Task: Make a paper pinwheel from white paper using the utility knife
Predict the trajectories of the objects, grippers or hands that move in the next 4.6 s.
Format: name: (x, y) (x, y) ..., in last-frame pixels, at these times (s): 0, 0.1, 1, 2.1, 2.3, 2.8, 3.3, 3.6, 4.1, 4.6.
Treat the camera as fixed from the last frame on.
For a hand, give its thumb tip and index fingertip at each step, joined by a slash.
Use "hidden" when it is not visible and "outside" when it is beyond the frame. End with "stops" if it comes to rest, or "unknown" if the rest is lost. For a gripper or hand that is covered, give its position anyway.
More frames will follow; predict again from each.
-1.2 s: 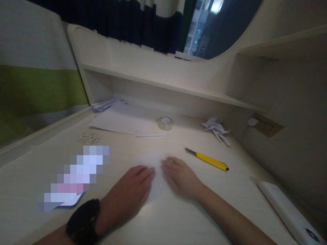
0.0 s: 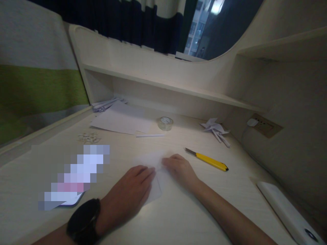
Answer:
right hand: (165, 166)/(160, 164) (164, 169)/(160, 166) (163, 171)/(161, 171) (161, 171)/(160, 172) (161, 170)/(161, 173) (162, 172)/(161, 173) (163, 179)/(159, 168) (168, 186)/(162, 167) (170, 186)/(163, 168) (171, 186)/(164, 168)

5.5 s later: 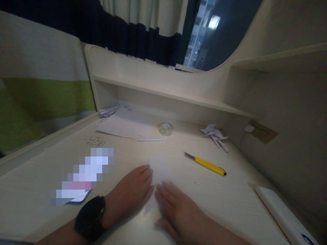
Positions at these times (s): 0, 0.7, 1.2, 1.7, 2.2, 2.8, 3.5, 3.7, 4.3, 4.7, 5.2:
left hand: (152, 185)/(153, 180) (152, 183)/(153, 177) (150, 182)/(154, 177) (152, 182)/(155, 181) (155, 180)/(159, 176) (156, 182)/(159, 177) (134, 172)/(134, 158) (136, 171)/(138, 159) (152, 185)/(159, 179) (152, 186)/(161, 178) (154, 186)/(162, 178)
right hand: (161, 220)/(156, 192) (163, 147)/(162, 148) (162, 147)/(161, 147) (166, 157)/(164, 150) (170, 165)/(165, 164) (169, 173)/(164, 169) (168, 172)/(163, 169) (168, 172)/(163, 169) (168, 172)/(163, 169) (168, 173)/(164, 169) (170, 175)/(164, 172)

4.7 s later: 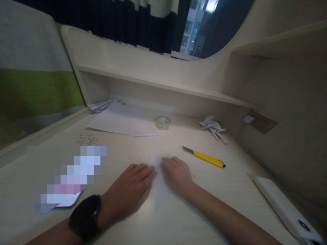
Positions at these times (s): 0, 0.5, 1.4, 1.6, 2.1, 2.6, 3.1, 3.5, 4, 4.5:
right hand: (166, 169)/(161, 165) (168, 171)/(162, 169) (167, 177)/(160, 174) (166, 180)/(158, 173) (166, 182)/(158, 170) (166, 181)/(159, 170) (165, 183)/(157, 170) (164, 183)/(157, 170) (166, 181)/(159, 166) (166, 177)/(157, 164)

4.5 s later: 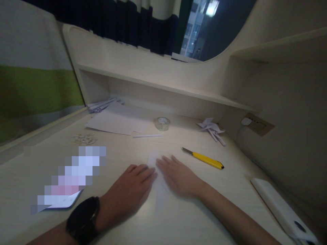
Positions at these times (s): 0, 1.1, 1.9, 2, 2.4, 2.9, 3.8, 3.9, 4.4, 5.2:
white folded paper pinwheel: (158, 176) (157, 170) (165, 167) (165, 167) (166, 153) (167, 157) (168, 155) (168, 155) (171, 155) (171, 154)
left hand: (150, 185)/(158, 177) (148, 185)/(158, 176) (162, 173)/(162, 169) (164, 173)/(164, 168) (166, 154)/(166, 151) (170, 160)/(167, 159) (170, 159)/(166, 160) (170, 160)/(166, 160) (169, 166)/(170, 165) (169, 157)/(169, 155)
right hand: (166, 178)/(157, 165) (161, 173)/(162, 167) (172, 167)/(170, 161) (171, 168)/(169, 160) (178, 155)/(176, 147) (176, 150)/(179, 146) (172, 155)/(174, 153) (171, 155)/(174, 154) (174, 157)/(179, 154) (178, 156)/(182, 152)

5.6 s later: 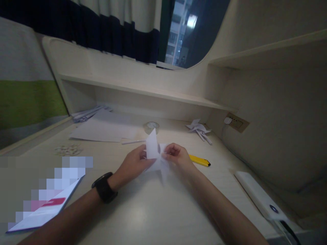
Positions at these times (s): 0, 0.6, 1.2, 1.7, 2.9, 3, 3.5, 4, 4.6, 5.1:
left hand: (157, 159)/(156, 151) (151, 160)/(150, 159) (153, 159)/(153, 163) (156, 161)/(155, 163) (156, 156)/(156, 164) (157, 156)/(156, 164) (158, 158)/(156, 165) (158, 158)/(158, 165) (157, 158)/(157, 165) (157, 157)/(155, 166)

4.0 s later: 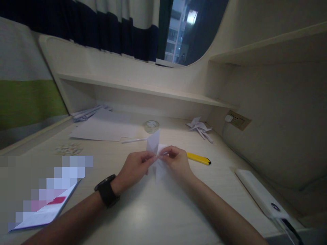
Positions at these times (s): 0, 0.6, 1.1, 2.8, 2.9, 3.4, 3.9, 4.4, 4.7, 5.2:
white folded paper pinwheel: (157, 156) (158, 157) (157, 160) (149, 174) (149, 174) (145, 176) (151, 174) (151, 173) (149, 175) (152, 175)
left hand: (157, 157)/(158, 163) (157, 157)/(157, 164) (156, 156)/(154, 165) (143, 161)/(141, 169) (145, 163)/(143, 170) (129, 174)/(140, 174) (159, 171)/(148, 169) (145, 171)/(148, 170) (140, 176)/(149, 171) (147, 172)/(150, 167)
right hand: (158, 156)/(160, 154) (159, 152)/(161, 152) (159, 154)/(161, 152) (159, 161)/(162, 158) (161, 163)/(160, 155) (181, 174)/(176, 169) (178, 170)/(177, 172) (158, 169)/(152, 164) (158, 174)/(159, 174) (162, 175)/(164, 175)

